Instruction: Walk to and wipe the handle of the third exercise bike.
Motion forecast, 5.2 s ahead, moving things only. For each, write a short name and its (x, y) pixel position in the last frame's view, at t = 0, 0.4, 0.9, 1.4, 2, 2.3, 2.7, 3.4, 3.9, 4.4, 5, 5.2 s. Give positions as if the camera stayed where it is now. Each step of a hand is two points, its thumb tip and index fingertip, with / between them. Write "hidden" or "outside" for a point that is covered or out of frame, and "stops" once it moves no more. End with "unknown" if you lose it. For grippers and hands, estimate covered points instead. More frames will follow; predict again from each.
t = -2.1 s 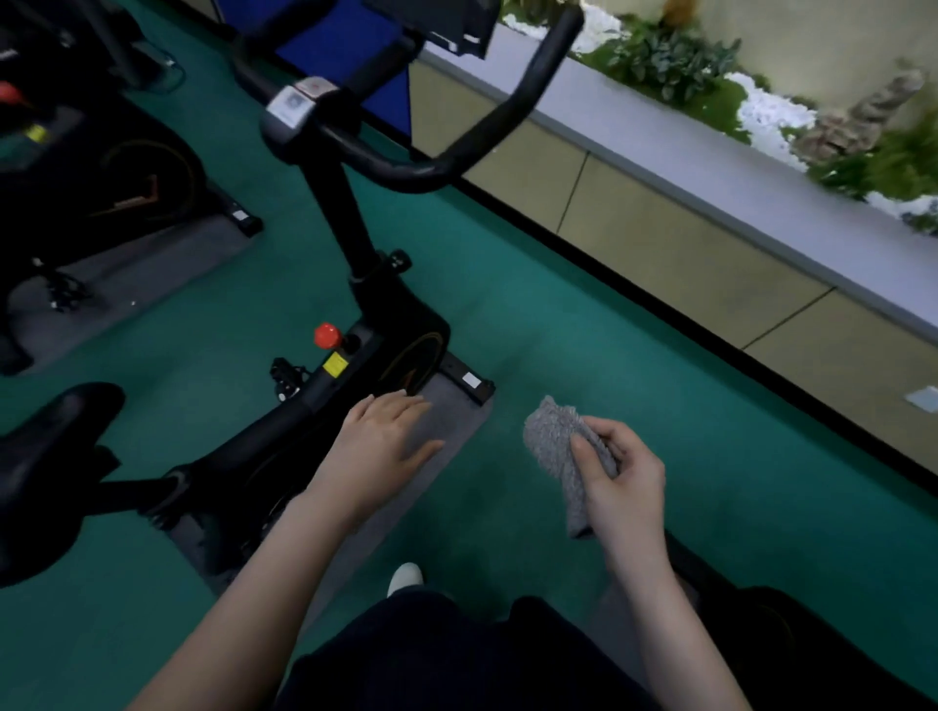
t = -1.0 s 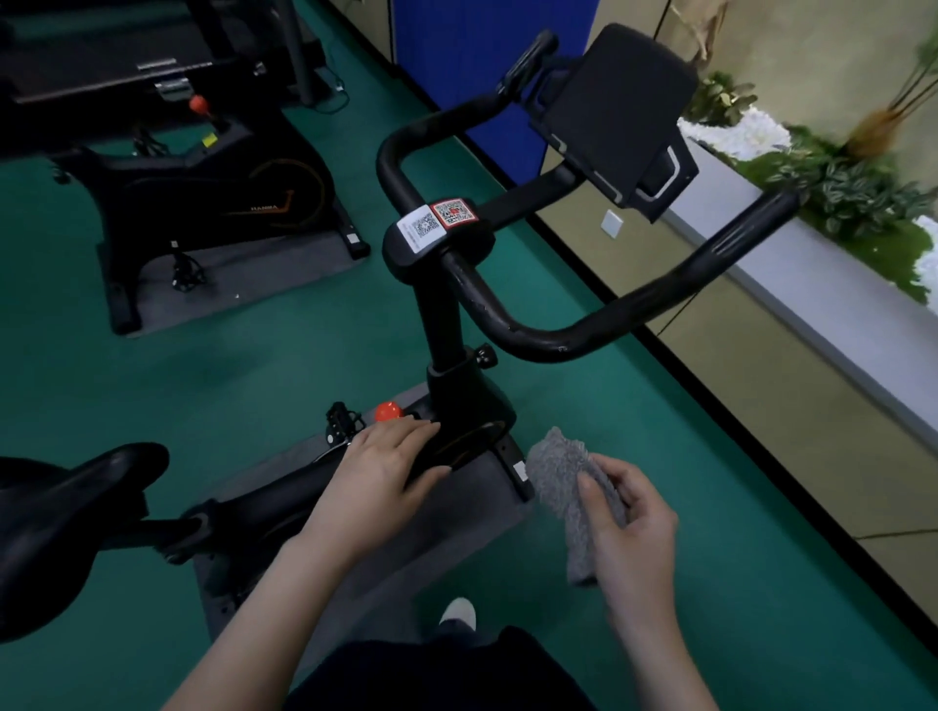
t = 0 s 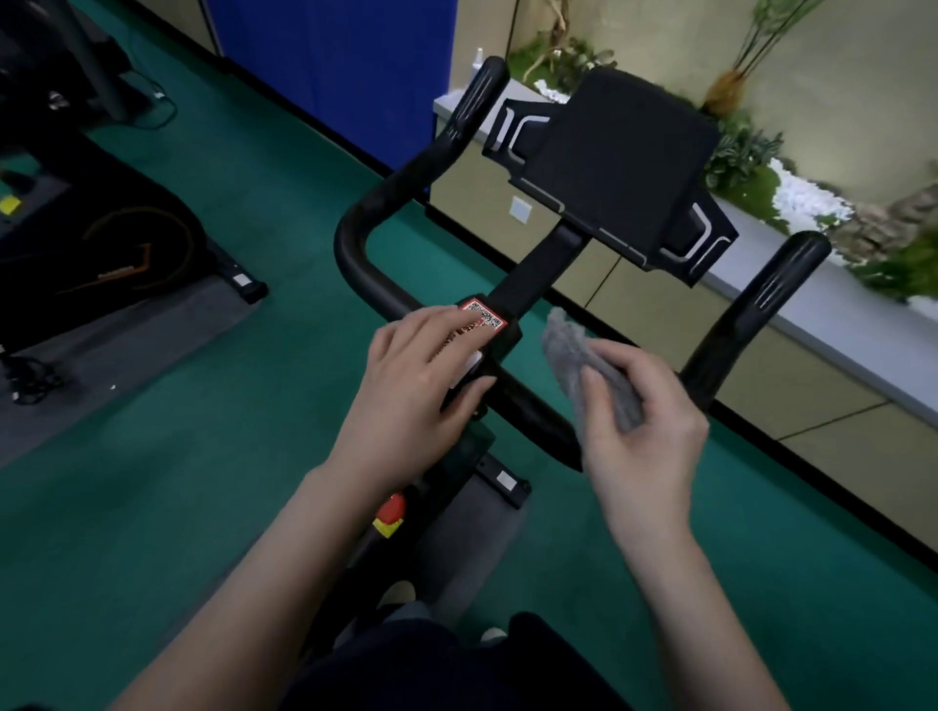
gray cleaning cloth: (583, 374) (504, 368) (512, 377) (523, 380) (559, 402) (593, 418) (526, 507) (501, 477) (522, 494) (583, 450) (657, 443) (641, 435)
left hand: (486, 377)/(485, 327) (472, 360)/(476, 321) (470, 357)/(475, 324) (471, 356)/(476, 323) (478, 357)/(490, 327) (492, 369)/(501, 358) (494, 372)/(500, 359) (492, 369)/(498, 359) (493, 372)/(500, 360) (543, 435)/(550, 406) (554, 445)/(554, 406) (580, 474)/(578, 425)
right hand: (592, 371)/(580, 349) (510, 405)/(498, 378) (516, 426)/(493, 395) (525, 387)/(512, 366) (538, 376)/(525, 377) (593, 399)/(575, 393) (540, 496)/(529, 480) (510, 447)/(505, 431) (538, 473)/(534, 460) (575, 469)/(581, 442) (657, 458)/(655, 432) (643, 462)/(631, 429)

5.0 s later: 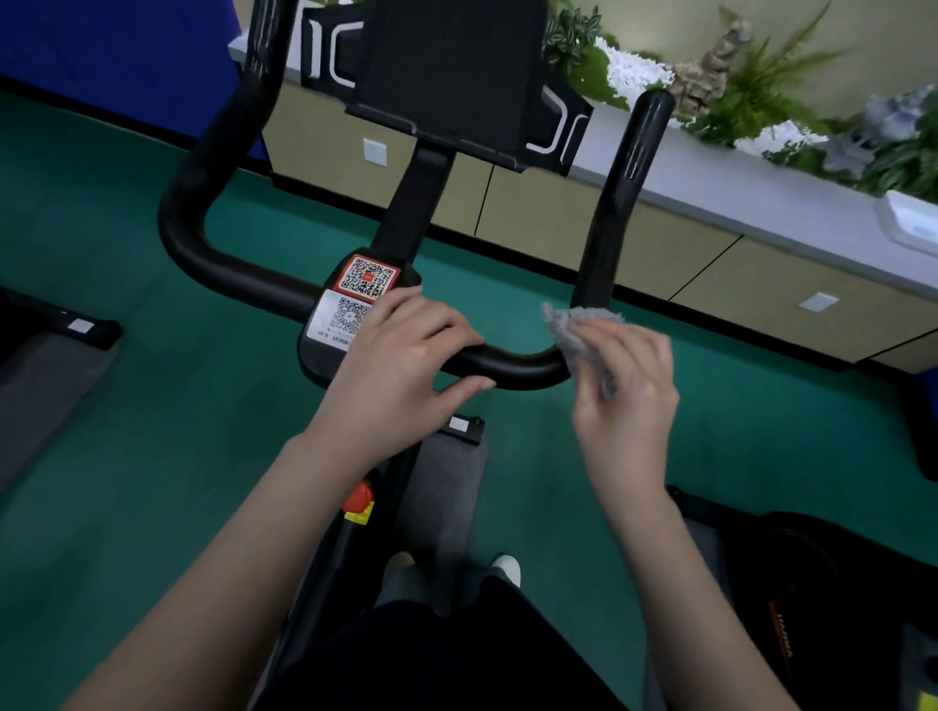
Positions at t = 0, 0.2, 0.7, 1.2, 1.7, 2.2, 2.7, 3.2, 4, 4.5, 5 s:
gray cleaning cloth: (580, 337) (565, 335) (575, 332) (584, 383) (609, 325) (572, 292) (538, 336) (560, 298) (596, 250) (625, 274) (604, 326)
left hand: (489, 375)/(476, 338) (522, 393)/(505, 348) (521, 383)/(505, 347) (556, 377)/(543, 340) (557, 375)/(550, 345) (562, 375)/(531, 349) (541, 382)/(489, 344) (553, 374)/(496, 336) (610, 341)/(569, 326) (610, 337)/(576, 320) (614, 332)/(575, 319)
right hand: (585, 352)/(576, 328) (574, 359)/(554, 333) (587, 354)/(572, 330) (588, 383)/(604, 368) (613, 336)/(608, 311) (573, 286)/(556, 292) (543, 326)/(523, 342) (564, 292)/(550, 300) (610, 260)/(594, 247) (627, 285)/(634, 263) (602, 322)/(601, 306)

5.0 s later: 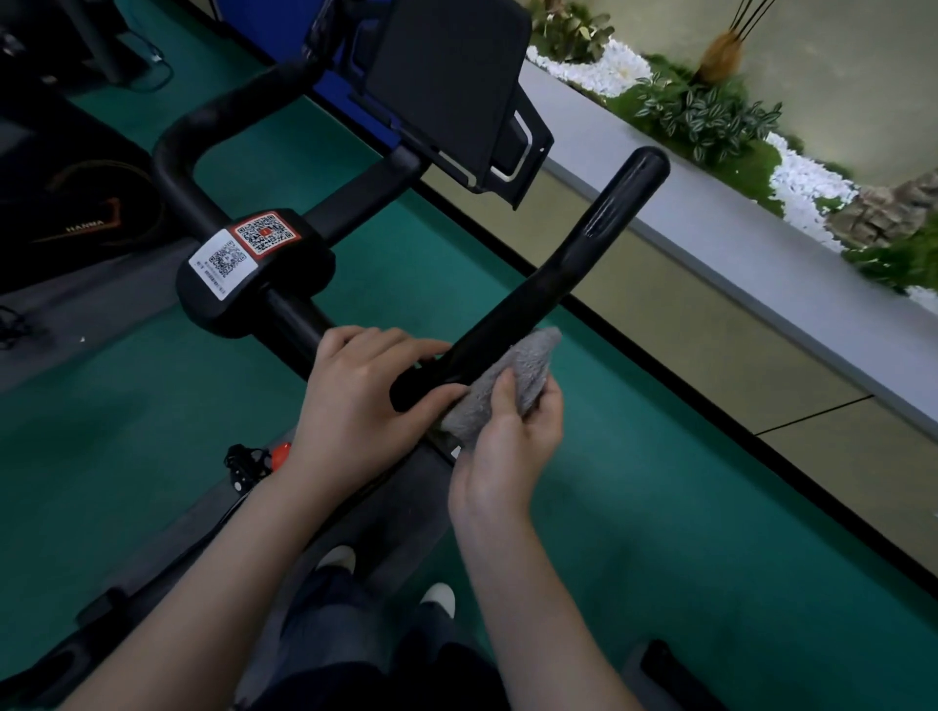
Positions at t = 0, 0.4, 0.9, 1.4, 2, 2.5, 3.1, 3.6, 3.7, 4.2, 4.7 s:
gray cleaning cloth: (504, 381) (466, 420) (469, 425) (528, 360) (534, 281) (504, 273) (471, 300) (529, 255) (527, 248) (558, 207) (598, 192)
left hand: (466, 378)/(449, 352) (469, 378)/(453, 349) (464, 382)/(450, 349) (479, 362)/(459, 327) (477, 342)/(477, 322) (475, 342)/(474, 326) (483, 348)/(460, 333) (523, 304)/(497, 281) (539, 302)/(514, 273) (552, 298)/(534, 264) (569, 281)/(554, 249)
right hand: (502, 375)/(512, 360) (470, 395)/(467, 375) (466, 393)/(461, 357) (536, 350)/(547, 333) (540, 301)/(529, 275) (513, 284)/(489, 267) (467, 306)/(453, 321) (530, 248)/(523, 256) (536, 239)/(526, 248) (585, 207)/(559, 200) (619, 203)/(602, 178)

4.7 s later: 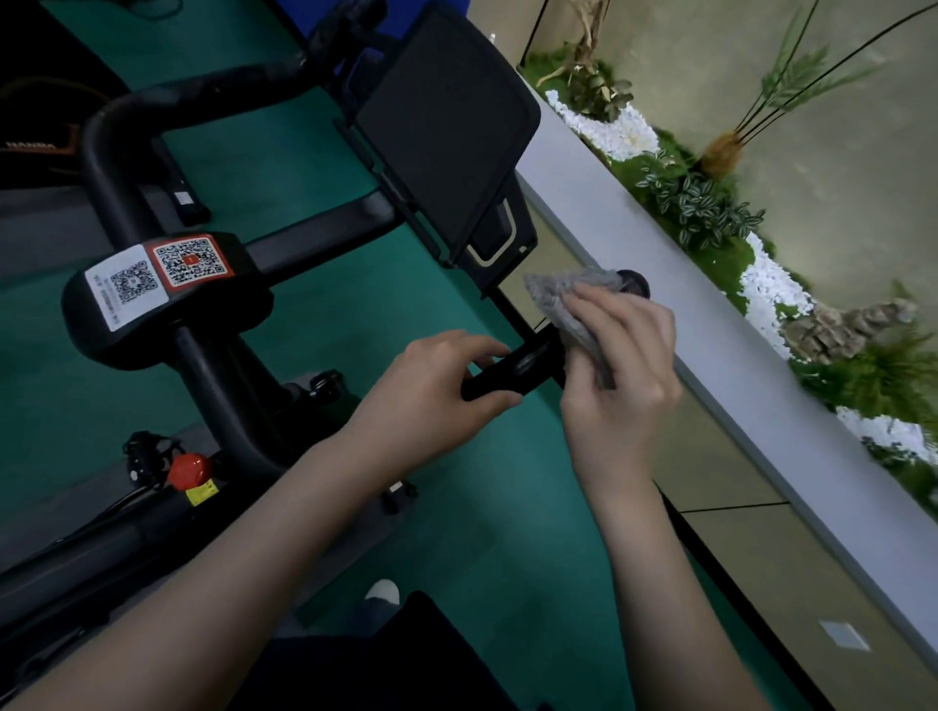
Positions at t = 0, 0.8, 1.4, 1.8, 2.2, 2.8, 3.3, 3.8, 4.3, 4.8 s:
gray cleaning cloth: (572, 308) (586, 342) (524, 421) (500, 431) (506, 426) (516, 383) (540, 353) (618, 294) (644, 276) (590, 363)
left hand: (522, 392)/(515, 348) (518, 391)/(517, 353) (516, 392)/(517, 354) (514, 391)/(520, 353) (519, 394)/(517, 350) (491, 362)/(513, 348) (488, 355)/(511, 352) (556, 364)/(562, 309) stops
right hand: (590, 325)/(578, 296) (578, 347)/(593, 328) (543, 394)/(547, 370) (522, 394)/(512, 365) (522, 388)/(514, 358) (511, 403)/(518, 367) (545, 362)/(549, 334) (631, 302)/(638, 266) (631, 256)/(618, 239) (584, 338)/(583, 306)

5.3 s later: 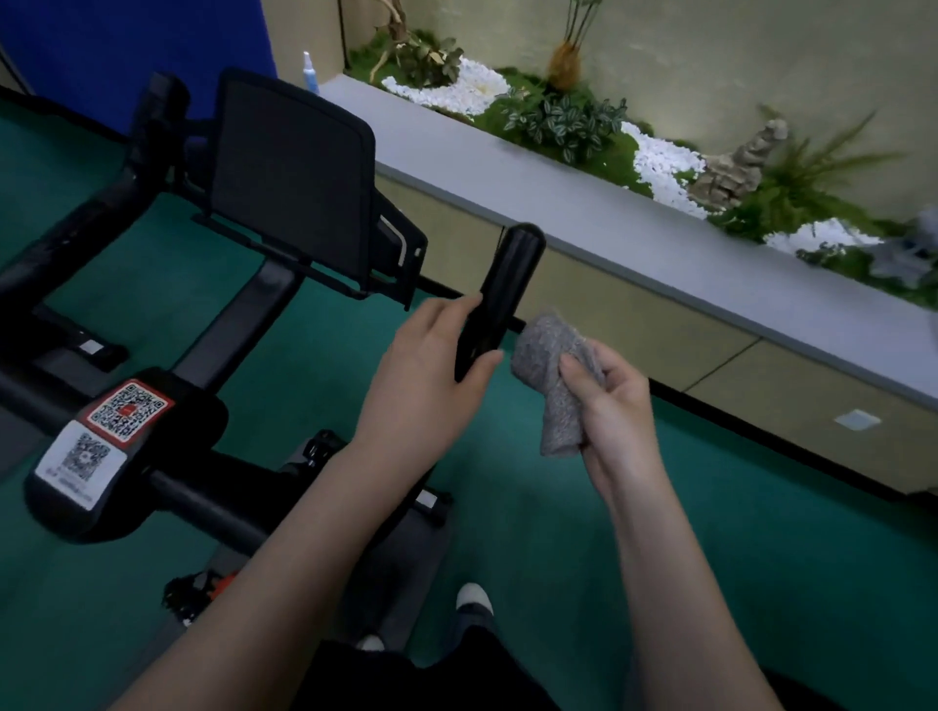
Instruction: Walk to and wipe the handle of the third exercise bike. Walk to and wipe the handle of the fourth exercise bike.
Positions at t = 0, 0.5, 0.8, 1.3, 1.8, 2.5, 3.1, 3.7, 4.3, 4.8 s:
gray cleaning cloth: (554, 375) (645, 513) (752, 602) (913, 702) (860, 569) (821, 376) (753, 280) (612, 175) (475, 115) (392, 76)
left hand: (497, 348)/(482, 290) (587, 451)/(589, 395) (679, 538)/(679, 486) (777, 606)/(758, 551) (713, 508)/(689, 468) (681, 376)/(655, 351) (669, 299)/(640, 285) (536, 212)/(508, 208) (430, 184)/(402, 190) (365, 141)/(336, 148)
right hand: (559, 358)/(551, 340) (658, 494)/(660, 478) (764, 582)/(762, 564) (923, 690)/(915, 666) (862, 553)/(866, 540) (825, 367)/(821, 356) (748, 271)/(747, 262) (607, 167)/(604, 161) (469, 104)/(460, 103) (384, 71)/(378, 62)

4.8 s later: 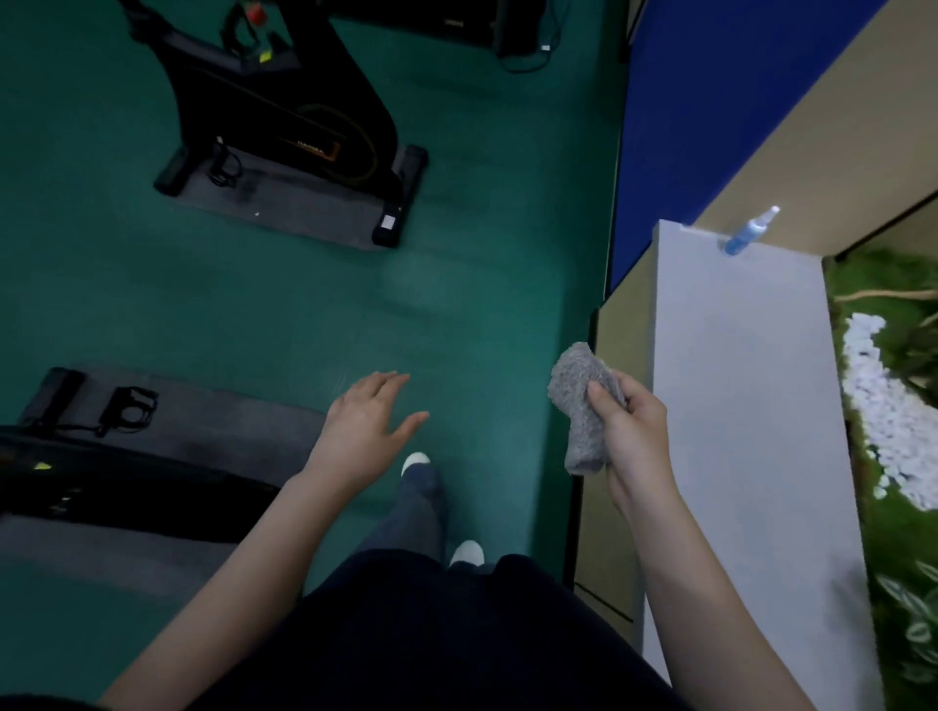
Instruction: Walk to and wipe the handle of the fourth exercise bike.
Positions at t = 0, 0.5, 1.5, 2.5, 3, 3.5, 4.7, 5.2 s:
gray cleaning cloth: (582, 403) (475, 227) (389, 43) (134, 5) outside outside outside outside
left hand: (421, 410)/(402, 370) (358, 263)/(339, 242) (327, 130)/(294, 135) (110, 102)/(76, 122) (1, 124)/outside outside (3, 235)/(54, 269) outside
right hand: (589, 383)/(586, 370) (479, 210)/(471, 196) (382, 34)/(370, 28) (129, 6)/outside outside outside outside outside

